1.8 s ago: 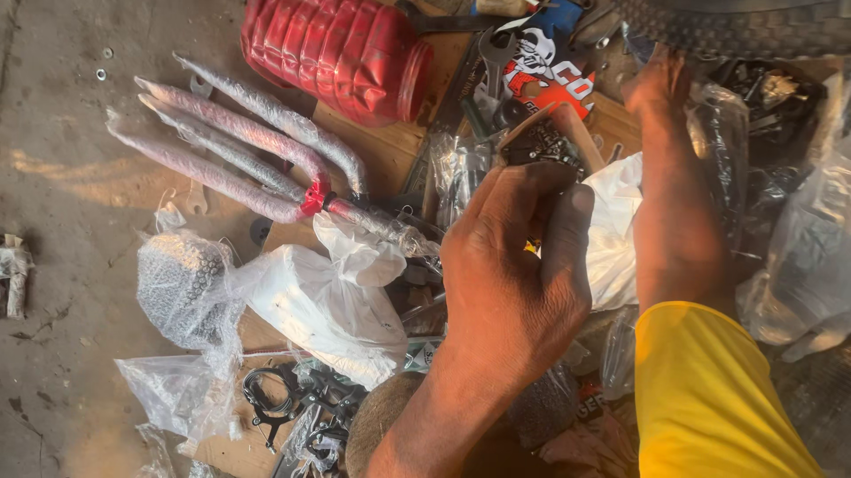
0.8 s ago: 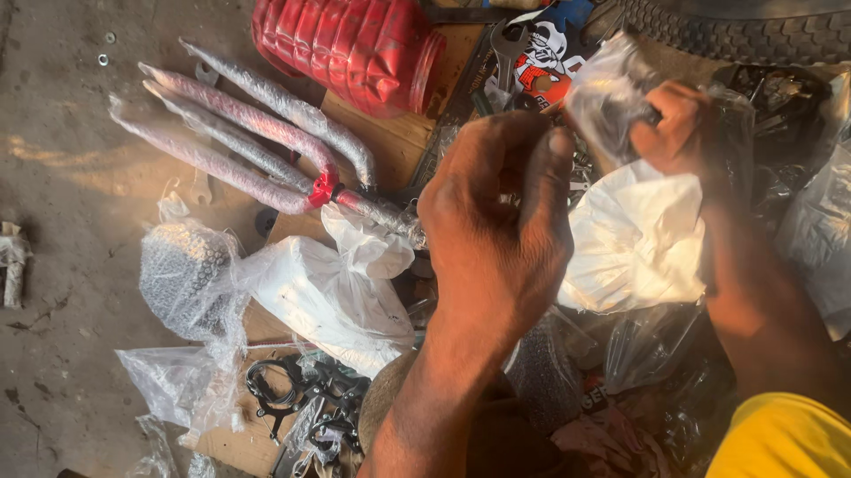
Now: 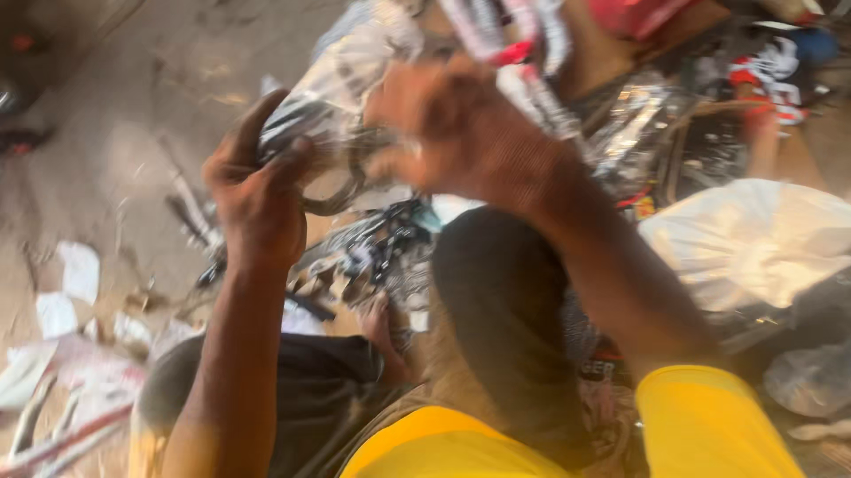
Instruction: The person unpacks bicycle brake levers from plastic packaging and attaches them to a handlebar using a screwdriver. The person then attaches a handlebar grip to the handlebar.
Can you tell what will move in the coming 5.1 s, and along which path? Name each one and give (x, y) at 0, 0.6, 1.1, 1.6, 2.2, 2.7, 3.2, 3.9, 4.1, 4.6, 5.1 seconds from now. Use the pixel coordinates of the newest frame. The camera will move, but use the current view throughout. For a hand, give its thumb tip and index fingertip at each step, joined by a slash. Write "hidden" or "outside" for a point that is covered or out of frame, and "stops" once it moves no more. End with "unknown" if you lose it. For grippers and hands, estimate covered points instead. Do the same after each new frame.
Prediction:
large clear plastic parts bag: (339, 86) (328, 211) (342, 226) (354, 257) (352, 238) (361, 252) (334, 279) (319, 254) (326, 264) (343, 225) (336, 220)
left hand: (312, 143)/(293, 94) (330, 212)/(327, 190) (369, 218)/(380, 191) (380, 249)/(385, 221) (370, 238)/(356, 224) (378, 238)/(357, 240) (355, 253)/(334, 262) (284, 189)/(287, 219) (287, 175)/(294, 214) (342, 217)/(351, 212) (310, 192)/(329, 205)
right hand: (379, 178)/(376, 117) (375, 194)/(381, 190) (365, 200)/(359, 197) (356, 229)/(358, 221) (382, 211)/(381, 216) (378, 190)/(383, 191) (371, 255)/(367, 257) (392, 227)/(413, 237) (351, 226)/(362, 243) (360, 194)/(366, 203) (395, 237)/(389, 188)

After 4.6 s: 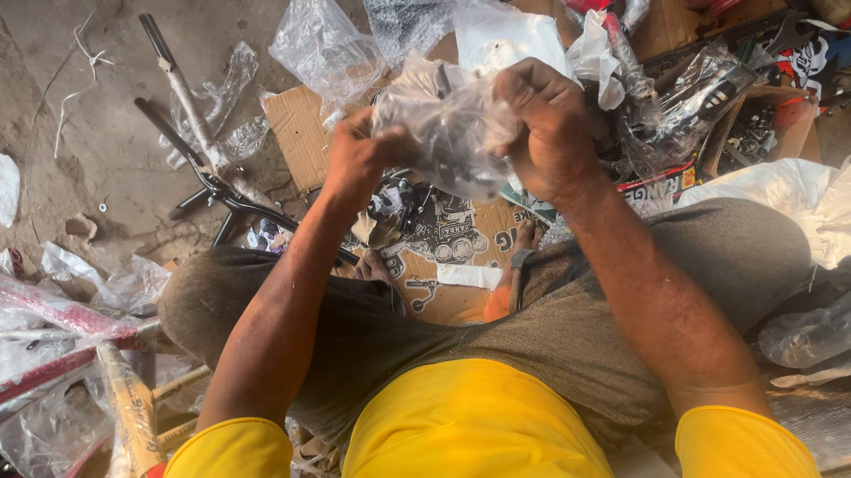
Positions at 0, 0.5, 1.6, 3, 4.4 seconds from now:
large clear plastic parts bag: (445, 122) (412, 123) (431, 135) (415, 145) (405, 146)
coiled black brake cable: hidden hidden hidden (485, 140) (505, 132)
left hand: (397, 128)/(404, 125) (378, 86)/(394, 107) (392, 75)/(399, 109) (390, 52)/(386, 91) (369, 50)/(366, 58)
right hand: (502, 78)/(494, 95) (457, 160)/(454, 103) (462, 105)/(452, 93) (484, 164)/(479, 153) (443, 149)/(448, 151)

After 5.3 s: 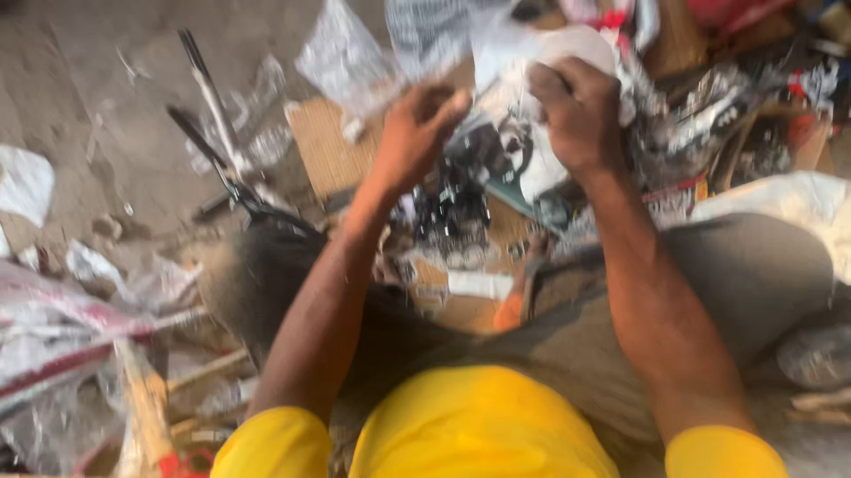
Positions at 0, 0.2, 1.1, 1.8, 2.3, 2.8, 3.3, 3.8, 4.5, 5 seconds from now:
large clear plastic parts bag: (574, 60) (526, 77) (548, 135) outside outside outside hidden hidden hidden hidden
small clear plastic lever bag: hidden (470, 115) (470, 115) (470, 115) (470, 115) (470, 115) (470, 115) (462, 116) (418, 137) (461, 126)
black brake caliper: hidden hidden hidden (437, 134) (458, 67) (418, 123) (408, 117) (408, 117) (408, 117) hidden
left hand: (464, 103)/(452, 88) (470, 114)/(447, 87) (508, 181)/(499, 120) (451, 142)/(443, 136) (461, 96)/(459, 119) (444, 174)/(429, 148) (462, 156)/(468, 147) (427, 138)/(421, 130) (381, 119)/(390, 141) (426, 130)/(417, 139)
right hand: (528, 72)/(529, 81) (509, 90)/(516, 94) (575, 70)/(573, 72) outside outside outside (186, 311)/(157, 287) (474, 110)/(467, 96) (430, 158)/(429, 128) (459, 172)/(464, 128)

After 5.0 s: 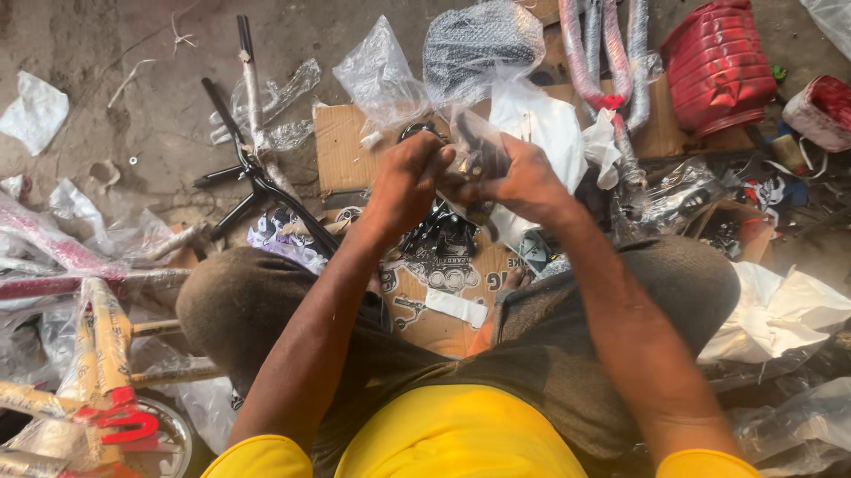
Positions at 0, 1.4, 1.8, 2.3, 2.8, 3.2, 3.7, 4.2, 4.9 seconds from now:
small clear plastic lever bag: (472, 153) (464, 166) (489, 148) (480, 132) (477, 150) (482, 160) (462, 173) (463, 178) (441, 193)
left hand: (442, 149)/(431, 156) (452, 127)/(438, 138) (458, 129)/(437, 106) (463, 133)/(439, 112) (456, 129)/(455, 109) (460, 128)/(456, 145) (446, 124)/(446, 142) (457, 142)/(459, 156) (428, 103)/(459, 142)
right hand: (462, 191)/(474, 157) (458, 174)/(463, 163) (498, 128)/(503, 125) (496, 129)/(489, 121) (509, 125)/(496, 114) (527, 116)/(510, 113) (504, 121)/(484, 130) (488, 128)/(488, 148) (464, 143)/(467, 112)

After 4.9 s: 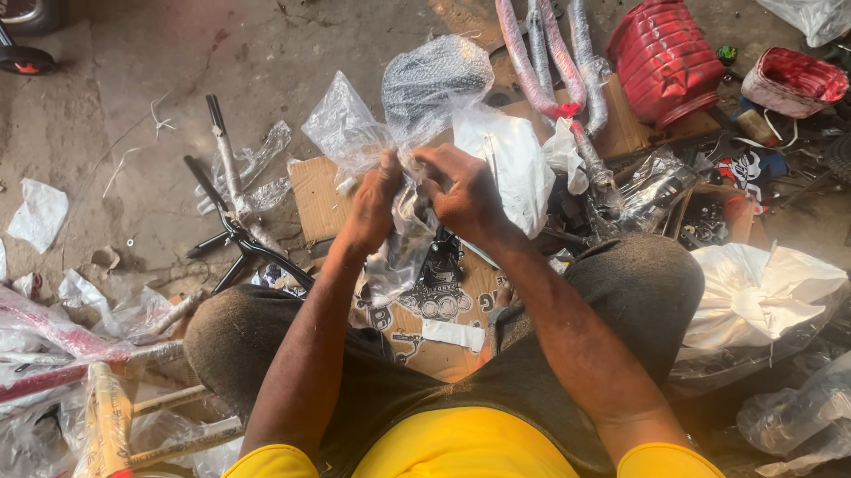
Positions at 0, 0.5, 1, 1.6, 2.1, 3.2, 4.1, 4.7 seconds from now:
small clear plastic lever bag: (403, 232) (416, 224) (426, 249) (411, 201) (390, 198) (146, 196) stops
black brake lever: hidden hidden hidden hidden hidden (430, 155) (434, 154) (444, 180)
black brake lever: hidden hidden hidden hidden hidden (411, 175) (405, 189) (404, 198)
left hand: (376, 151)/(416, 180) (396, 166)/(427, 206) (429, 198)/(430, 232) (385, 157)/(392, 163) (337, 148)/(342, 159) (350, 148)/(362, 145) (394, 171)/(388, 159) (407, 184)/(395, 168)
right hand: (415, 183)/(412, 154) (433, 160)/(432, 157) (424, 197)/(421, 191) (422, 194)/(424, 183) (413, 202)/(408, 201) (462, 154)/(455, 152) (433, 191)/(444, 189) (419, 217)/(426, 204)

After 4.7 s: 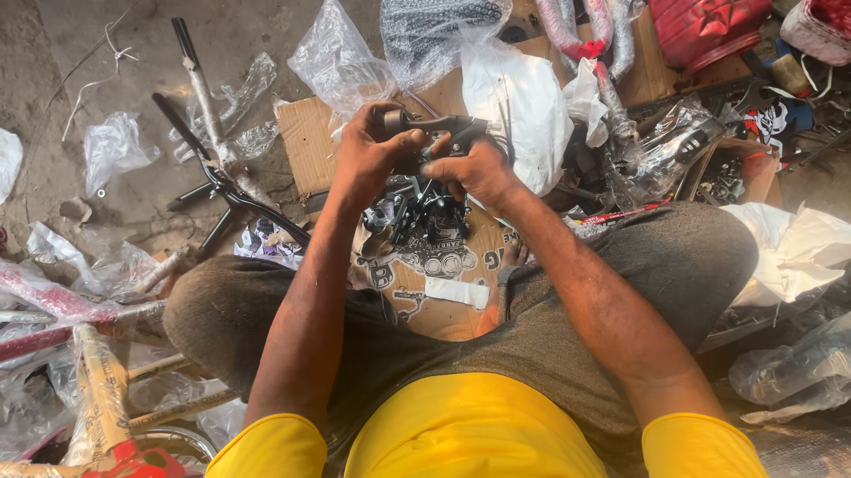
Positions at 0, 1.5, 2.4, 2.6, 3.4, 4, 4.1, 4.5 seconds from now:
black brake lever: (455, 129) (459, 98) (477, 105) (471, 103) (525, 107) (536, 65) (529, 71) (516, 106)
black brake lever: (410, 149) (426, 173) hidden hidden hidden hidden hidden hidden
small bubble wrap sheet: hidden hidden hidden hidden (576, 259) (576, 259) (578, 277) (588, 287)
left hand: (414, 133)/(398, 114) (427, 188)/(421, 162) (439, 136)/(420, 93) (442, 134)/(434, 94) (501, 144)/(503, 133) (487, 87)/(499, 86) (487, 93)/(495, 95) (482, 118)/(488, 124)
right hand: (427, 171)/(434, 155) (450, 131)/(447, 82) (480, 142)/(447, 90) (454, 128)/(452, 75) (526, 133)/(505, 129) (553, 210)/(566, 180) (554, 247)/(559, 222) (589, 254)/(594, 248)

